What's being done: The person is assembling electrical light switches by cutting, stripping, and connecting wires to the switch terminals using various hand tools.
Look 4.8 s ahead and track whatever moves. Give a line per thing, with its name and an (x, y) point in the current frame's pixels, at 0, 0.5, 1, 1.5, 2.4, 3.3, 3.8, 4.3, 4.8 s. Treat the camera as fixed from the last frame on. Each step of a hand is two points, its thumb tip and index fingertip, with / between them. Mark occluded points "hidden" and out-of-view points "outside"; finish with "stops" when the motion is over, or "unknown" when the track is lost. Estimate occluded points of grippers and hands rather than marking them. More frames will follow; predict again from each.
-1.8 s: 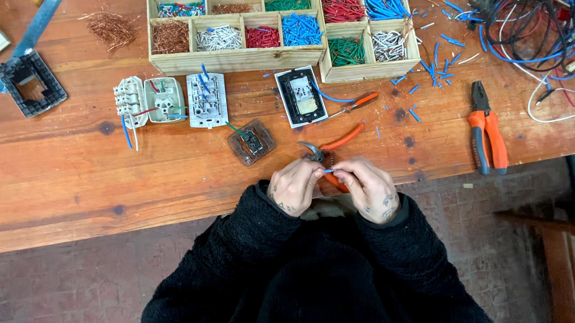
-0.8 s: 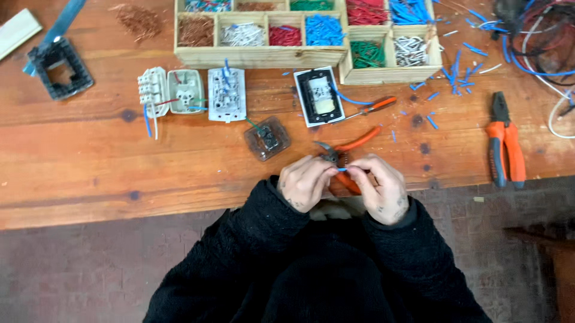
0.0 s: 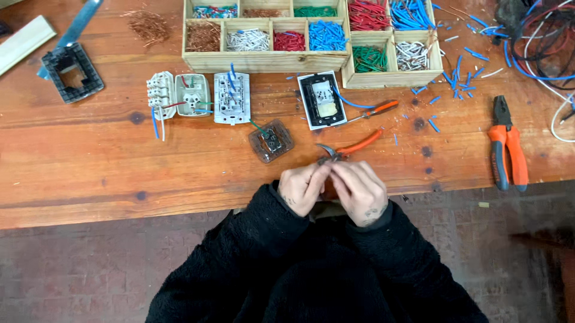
short blue wire: (331, 162) (344, 173) (347, 151) (299, 147) (297, 150) (289, 149) (291, 151) (289, 151) (281, 145)
clear switch with green wire: (271, 141) (271, 141) (271, 141) (269, 147) (280, 154) stops
left hand: (323, 166)/(319, 189) (313, 320)/outside (287, 162)/(246, 125) (281, 158)/(269, 127) (303, 164)/(285, 133) (301, 167)/(283, 136) (298, 164)/(279, 134) (283, 157)/(281, 140) (272, 151)/(276, 138)
right hand: (332, 169)/(327, 162) (339, 173)/(340, 167) (339, 157)/(337, 148) (297, 152)/(293, 145) (294, 151)/(289, 147) (287, 152)/(284, 148) (288, 150)/(286, 150) (287, 151)/(287, 150) (320, 156)/(317, 137)

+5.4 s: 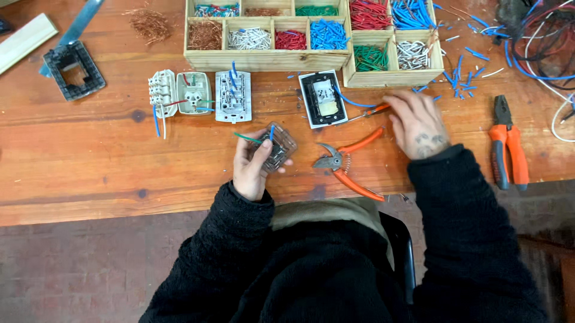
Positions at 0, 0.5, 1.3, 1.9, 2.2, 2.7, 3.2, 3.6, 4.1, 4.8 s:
orange-handled screwdriver: (370, 112) (392, 135) (301, 170) (307, 175) (307, 168) (305, 173) (300, 169) (299, 165) (299, 165) (307, 181)
right hand: (392, 117)/(388, 102) (392, 150)/(389, 131) (307, 183)/(295, 170) (320, 167)/(300, 161) (314, 190)/(310, 171) (309, 188)/(316, 174) (305, 180)/(305, 177) (303, 178)/(302, 163) (299, 176)/(302, 164) (317, 182)/(303, 177)

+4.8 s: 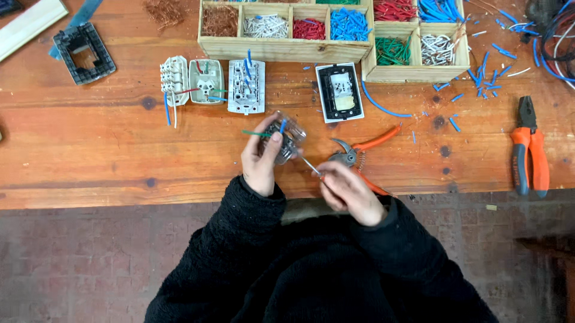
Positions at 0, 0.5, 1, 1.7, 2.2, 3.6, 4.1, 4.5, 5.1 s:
short blue wire: (283, 127) (281, 120) (287, 123) (290, 124) (290, 121) (298, 122) stops
clear switch with green wire: (283, 138) (285, 136) (286, 137) (288, 137) (289, 136) (295, 134) stops
orange-handled screwdriver: (320, 174) (312, 163) (312, 158) (322, 173) (314, 156) (326, 156) (332, 163) (342, 163) (330, 157)
left hand: (282, 133)/(277, 114) (278, 129)/(278, 114) (281, 129)/(278, 113) (282, 129)/(280, 113) (283, 128)/(282, 113) (303, 145)/(290, 112) (305, 148)/(292, 113) stops
right hand: (330, 175)/(315, 169) (322, 174)/(311, 163) (319, 172)/(306, 154) (328, 167)/(306, 156) (321, 169)/(311, 154) (332, 166)/(322, 153) (337, 157)/(319, 148) (340, 171)/(336, 152) (335, 172)/(329, 156)

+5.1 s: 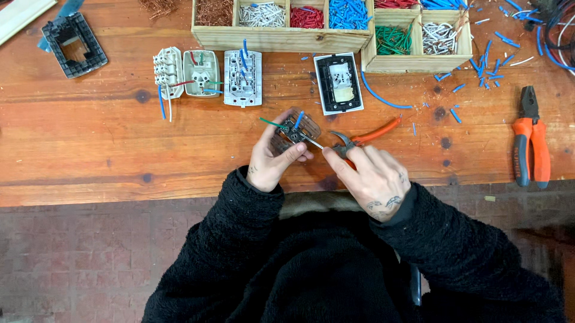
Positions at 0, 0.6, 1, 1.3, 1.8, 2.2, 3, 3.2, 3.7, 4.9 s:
short blue wire: (298, 120) (297, 121) (295, 122) (295, 122) (297, 122) (294, 125) (305, 123) (306, 124) (314, 124) (312, 118)
clear switch with green wire: (296, 132) (292, 129) (293, 132) (293, 132) (292, 131) (291, 130) (299, 133) (302, 131) (311, 132) (308, 128)
orange-handled screwdriver: (329, 153) (329, 156) (335, 165) (330, 153) (329, 156) (331, 160) (426, 117) (426, 110) stops
left hand: (304, 146)/(290, 110) (304, 143)/(290, 107) (302, 144)/(288, 108) (302, 146)/(288, 109) (304, 146)/(288, 108) (304, 144)/(288, 107) (309, 153)/(290, 112) (310, 153)/(292, 112) (316, 151)/(304, 114) (315, 146)/(303, 113)
right hand: (334, 168)/(328, 152) (327, 158)/(320, 144) (340, 157)/(319, 150) (333, 164)/(326, 152) (323, 160)/(318, 145) (335, 151)/(319, 144) (426, 123)/(426, 111) (426, 114)/(426, 101) outside outside

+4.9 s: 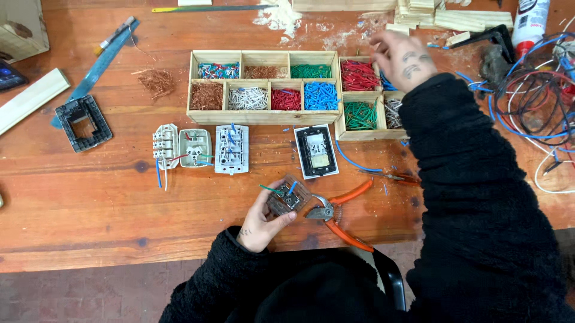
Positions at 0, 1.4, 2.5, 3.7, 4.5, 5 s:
clear switch with green wire: (288, 198) (289, 200) (289, 200) (288, 200) (278, 193) (278, 196)
short red wire: hidden hidden hidden hidden (370, 88) (339, 251)
left hand: (294, 215)/(284, 183) (295, 216)/(285, 184) (299, 216)/(286, 179) (296, 217)/(284, 179) (289, 210)/(272, 178) (274, 238)/(257, 221)
right hand: (372, 55)/(369, 43) (363, 82)/(366, 83) (355, 84)/(351, 76) (350, 85)/(358, 82) (372, 89)/(371, 84) (346, 248)/(347, 247)

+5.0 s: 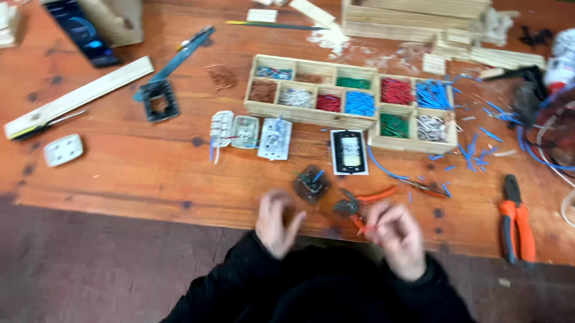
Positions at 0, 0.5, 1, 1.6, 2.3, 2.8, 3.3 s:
short red wire: (368, 230) (335, 256) (347, 250) (343, 253) (343, 256) (343, 249) (339, 250)
left hand: (307, 216)/(295, 198) (332, 261)/(330, 257) (344, 261)/(337, 260) (341, 251)/(336, 259) (340, 255)/(340, 255) (339, 253)/(340, 250) (334, 252)/(335, 254)
right hand: (376, 227)/(376, 228) (340, 252)/(337, 251) (342, 251)/(343, 253) (344, 251)/(338, 249) (349, 241)/(353, 256) (348, 242)/(346, 250) (346, 240)/(348, 251)

